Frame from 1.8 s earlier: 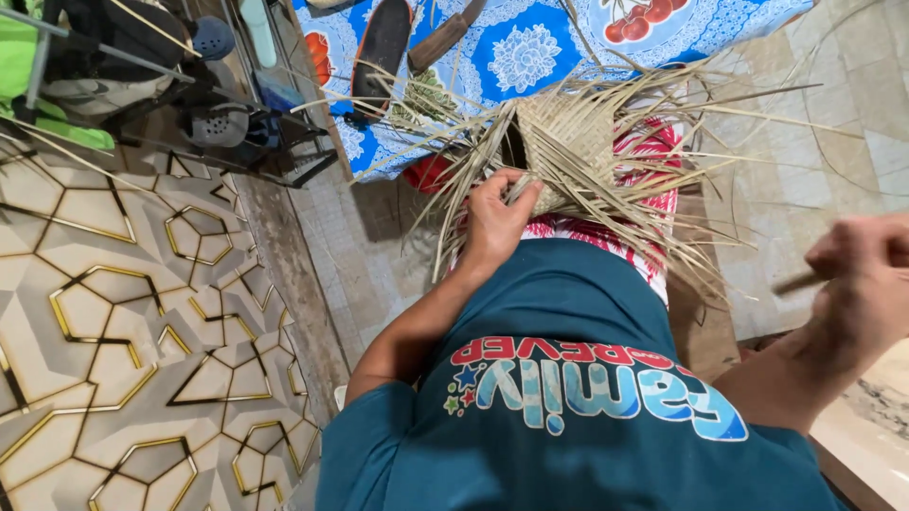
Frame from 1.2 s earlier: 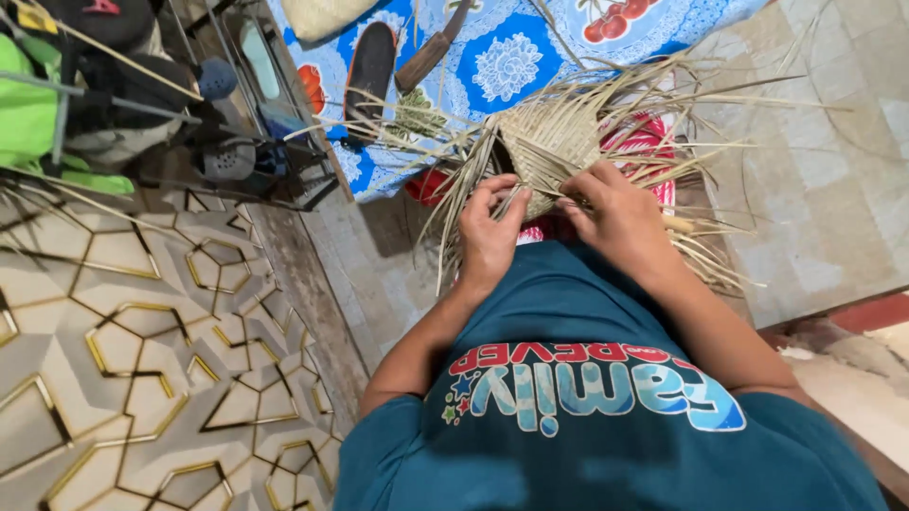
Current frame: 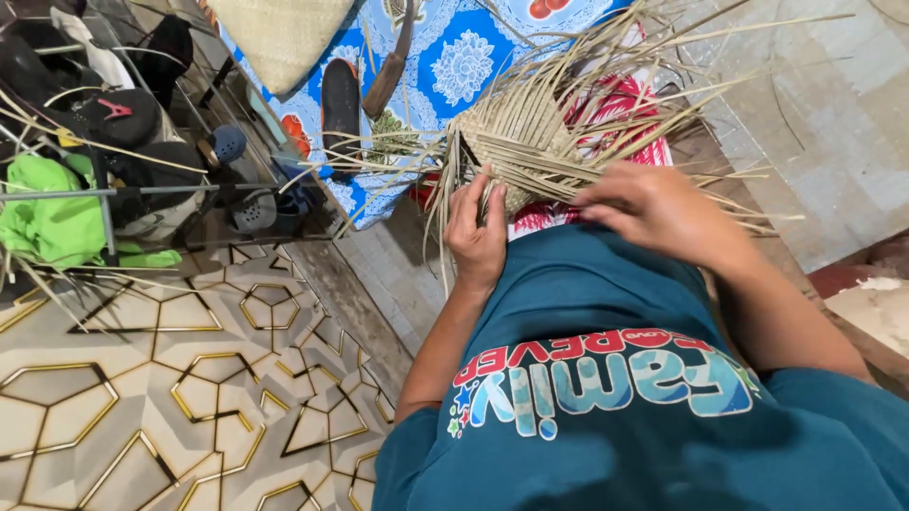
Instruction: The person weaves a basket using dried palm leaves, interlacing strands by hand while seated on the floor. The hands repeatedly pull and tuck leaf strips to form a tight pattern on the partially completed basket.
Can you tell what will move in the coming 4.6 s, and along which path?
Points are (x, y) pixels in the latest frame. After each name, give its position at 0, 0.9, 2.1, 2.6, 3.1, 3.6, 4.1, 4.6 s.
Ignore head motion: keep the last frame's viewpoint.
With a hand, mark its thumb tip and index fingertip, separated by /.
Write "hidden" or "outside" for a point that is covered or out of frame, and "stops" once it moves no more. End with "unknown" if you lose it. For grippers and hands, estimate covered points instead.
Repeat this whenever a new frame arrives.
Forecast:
partly woven palm-leaf basket: (514, 146) (511, 142) (523, 149) (526, 142) (514, 132) (494, 125) (527, 106) (559, 77)
left hand: (502, 190)/(485, 169) (503, 187)/(487, 168) (503, 184)/(507, 195) (468, 185)/(493, 170) (500, 193)/(493, 175) (448, 153)/(447, 136) (512, 144)/(509, 109) (597, 209)/(588, 129)
right hand: (586, 216)/(577, 203) (537, 201)/(542, 194) (550, 220)/(561, 219) (548, 194)/(551, 183) (541, 184)/(537, 167) (644, 146)/(649, 131) (566, 175)/(583, 45) (602, 123)/(600, 80)

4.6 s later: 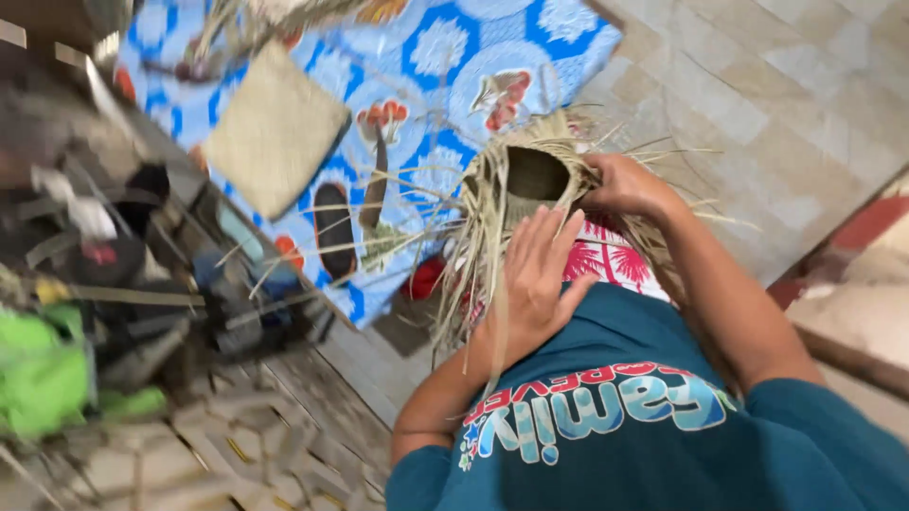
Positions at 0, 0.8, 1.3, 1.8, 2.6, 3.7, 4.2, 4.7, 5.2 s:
partly woven palm-leaf basket: (534, 173) (566, 146) (676, 230) (561, 227) (560, 218) (570, 209) stops
left hand: (597, 272)/(578, 211) (451, 205)/(449, 140) (496, 279)/(522, 258) (221, 319)/(192, 238) (533, 210)/(533, 206) (543, 242)/(545, 233) (544, 244)/(545, 237) stops
right hand: (571, 201)/(560, 168) (616, 183)/(620, 167) (771, 248)/(794, 246) (605, 250)/(628, 257) (757, 201)/(776, 144) (576, 245)/(566, 242) (580, 250)/(563, 247) (570, 246)/(563, 246) (561, 244)/(559, 243)

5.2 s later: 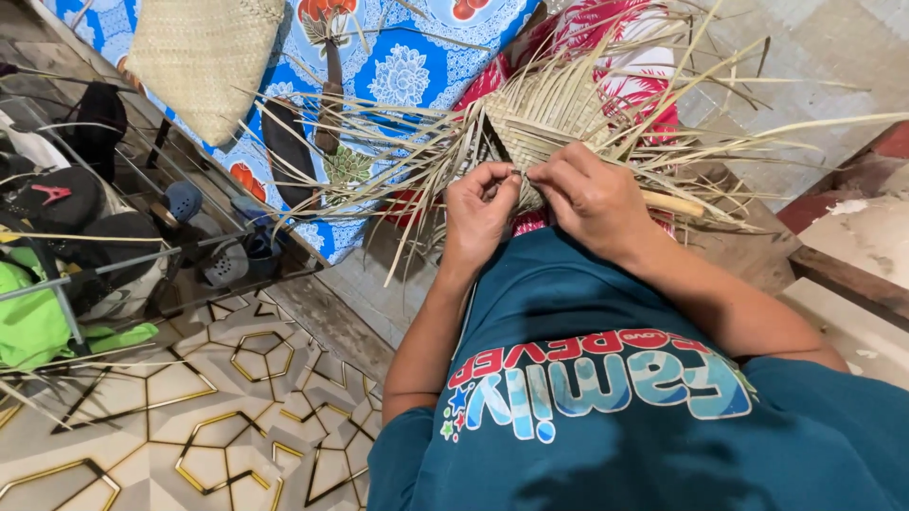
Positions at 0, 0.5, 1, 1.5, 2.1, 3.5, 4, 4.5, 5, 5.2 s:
partly woven palm-leaf basket: (543, 131) (547, 136) (543, 142) (539, 137) (529, 147) (536, 133) stops
left hand: (517, 181)/(524, 174) (507, 215)/(512, 193) (392, 291)/(388, 271) (55, 391)/(60, 369) (186, 350)/(194, 331) (506, 175)/(505, 168) (504, 178)/(503, 170) (510, 180)/(505, 168) (519, 180)/(505, 180) (515, 178)/(513, 174)
right hand: (537, 178)/(534, 178) (533, 173)/(531, 164) (531, 170)/(529, 160) (526, 173)/(524, 161) (524, 178)/(521, 167) (531, 181)/(523, 178) (532, 182)/(530, 181) stops

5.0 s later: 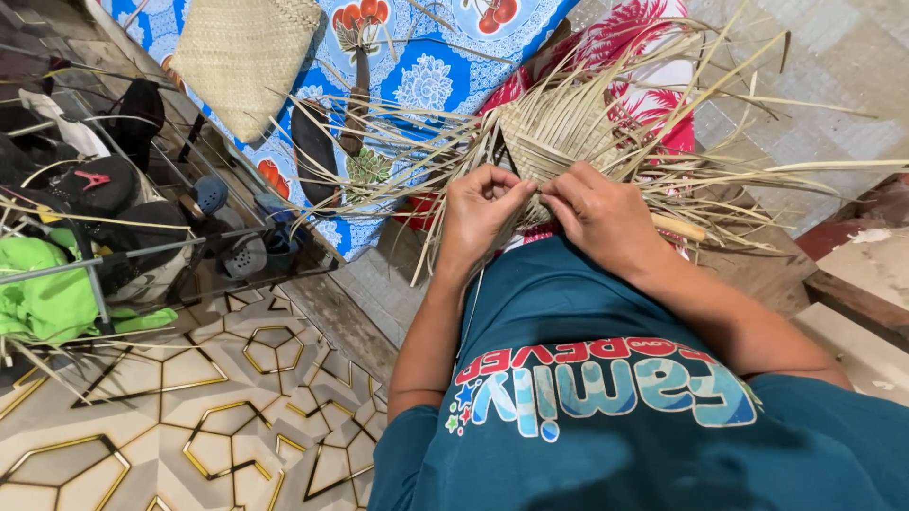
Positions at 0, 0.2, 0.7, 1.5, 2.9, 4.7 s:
left hand: (535, 185)/(521, 184) (530, 182)/(528, 178) (531, 190)/(528, 183) (536, 178)/(532, 185) (518, 163)/(515, 191) (514, 154)/(518, 175)
right hand: (546, 197)/(549, 194) (550, 193)/(545, 188) (562, 200)/(543, 192) (569, 201)/(550, 187) (562, 178)/(562, 166) unknown

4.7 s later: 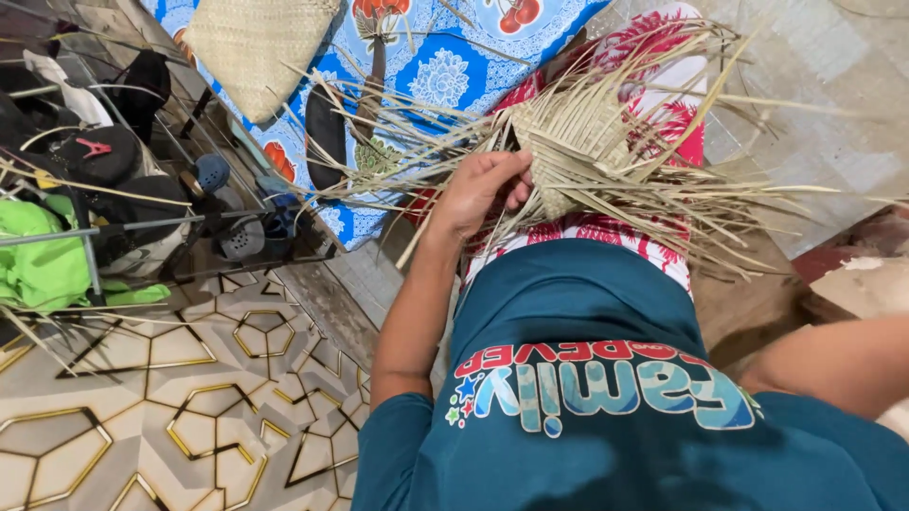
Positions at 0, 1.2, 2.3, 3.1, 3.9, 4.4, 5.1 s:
left hand: (528, 157)/(531, 179) (541, 187)/(543, 188) (547, 184)/(543, 185) (530, 177)/(528, 203) (543, 180)/(546, 184) (539, 175)/(539, 180) (534, 183)/(532, 187)

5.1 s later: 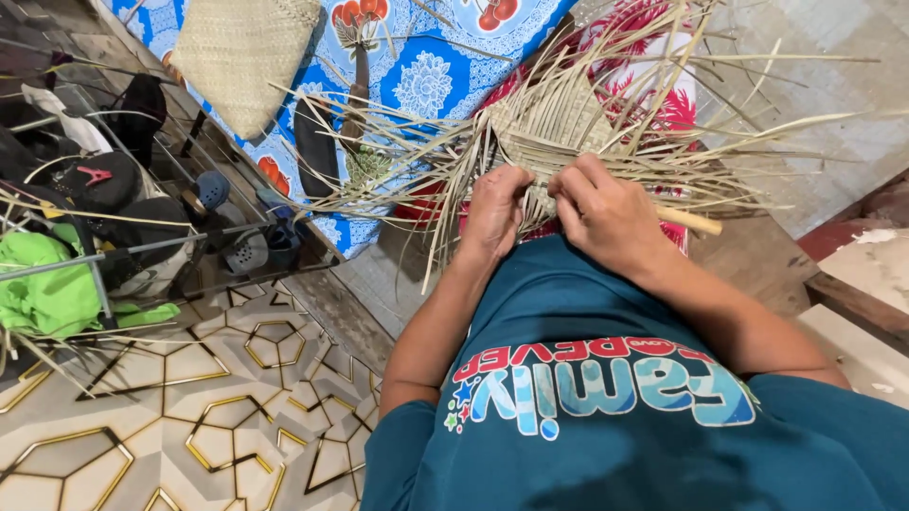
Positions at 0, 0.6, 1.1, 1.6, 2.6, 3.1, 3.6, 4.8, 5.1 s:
left hand: (526, 180)/(524, 185) (430, 140)/(439, 144) (153, 104)/(166, 95) (304, 153)/(308, 120) (518, 180)/(518, 169) (528, 178)/(529, 166) (520, 191)/(519, 179) (539, 190)/(526, 190) (532, 191)/(528, 188)

